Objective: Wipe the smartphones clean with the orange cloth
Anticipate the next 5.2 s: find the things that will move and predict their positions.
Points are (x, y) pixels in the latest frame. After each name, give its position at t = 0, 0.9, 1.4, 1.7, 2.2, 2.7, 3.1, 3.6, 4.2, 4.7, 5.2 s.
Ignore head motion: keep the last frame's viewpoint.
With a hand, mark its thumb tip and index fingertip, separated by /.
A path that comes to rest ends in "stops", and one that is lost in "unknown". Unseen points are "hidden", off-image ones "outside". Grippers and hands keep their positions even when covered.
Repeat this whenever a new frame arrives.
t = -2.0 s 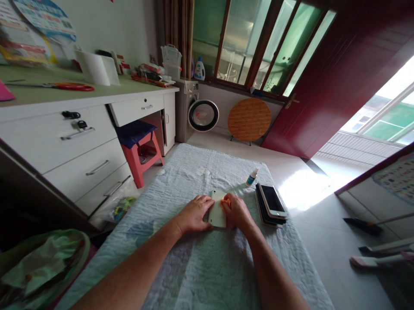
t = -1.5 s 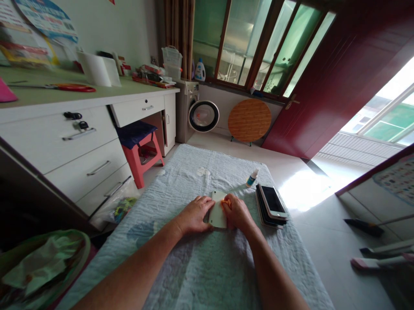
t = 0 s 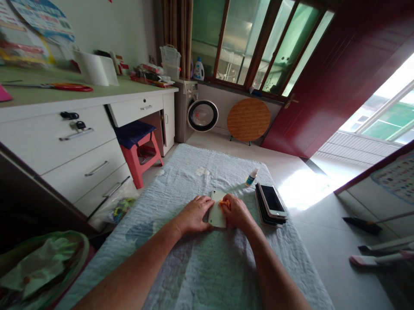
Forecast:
orange cloth: (224, 203) (231, 229) (227, 216) (225, 204) (227, 204) (228, 208) (228, 208) (227, 208) (227, 208) (227, 209) (225, 212)
left hand: (211, 229)/(216, 206) (212, 229)/(216, 207) (211, 229)/(216, 206) (211, 229)/(217, 205) (212, 230)/(216, 205) (215, 219)/(219, 201) (216, 233)/(219, 203) stops
right hand: (223, 204)/(222, 204) (226, 230)/(226, 229) (225, 215)/(224, 216) (223, 204)/(224, 206) (227, 202)/(227, 204) (226, 202)/(226, 203) (226, 200)/(227, 203) (225, 200)/(226, 202) (224, 201)/(225, 203) (224, 202)/(225, 203) (223, 210)/(223, 212)

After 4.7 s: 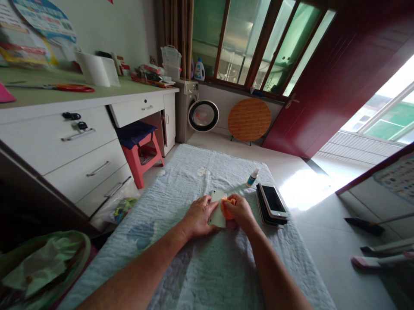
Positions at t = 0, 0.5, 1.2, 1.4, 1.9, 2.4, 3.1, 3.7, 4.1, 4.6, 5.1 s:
white smartphone: (218, 209) (218, 209) (218, 209) (218, 210) (217, 208) (215, 198) (215, 199) (225, 194) (242, 185) (274, 196) (272, 197)
orange cloth: (228, 209) (226, 213) (230, 211) (231, 210) (231, 207) (232, 204) (238, 200) (249, 217) stops
left hand: (218, 231)/(219, 203) (219, 232)/(219, 204) (219, 231)/(219, 203) (218, 230)/(218, 203) (218, 228)/(217, 205) (210, 214)/(213, 209) (211, 204)/(210, 206) (223, 210)/(223, 211) (221, 213)/(223, 208) (218, 212)/(221, 211) (217, 211)/(220, 210)
right hand: (225, 202)/(226, 204) (224, 210)/(224, 213) (226, 203)/(228, 205) (228, 201)/(229, 204) (227, 198)/(230, 201) (229, 196)/(230, 195) (236, 198)/(236, 203) (218, 198)/(231, 182) (237, 193)/(246, 176) (273, 198)/(278, 188) (268, 200)/(273, 192)

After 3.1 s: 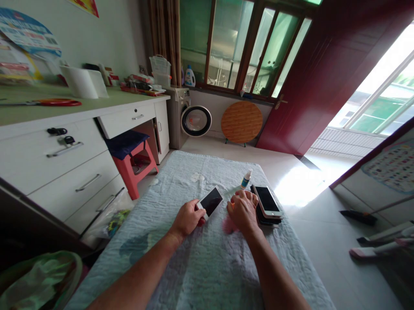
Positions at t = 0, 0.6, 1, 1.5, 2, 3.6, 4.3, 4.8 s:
white smartphone: (209, 204) (219, 198) (235, 188) (268, 197) (265, 197) (271, 201) stops
orange cloth: (233, 203) (244, 218) stops
left hand: (205, 210)/(205, 212) (217, 215)/(217, 216) (216, 218)/(218, 213) (212, 217)/(216, 216) (212, 216)/(215, 215) (267, 201)/(265, 202) (277, 191)/(274, 193) unknown
right hand: (230, 201)/(231, 206) (211, 203)/(224, 186) (230, 197)/(238, 179) (267, 198)/(271, 188) (262, 201)/(267, 192) unknown

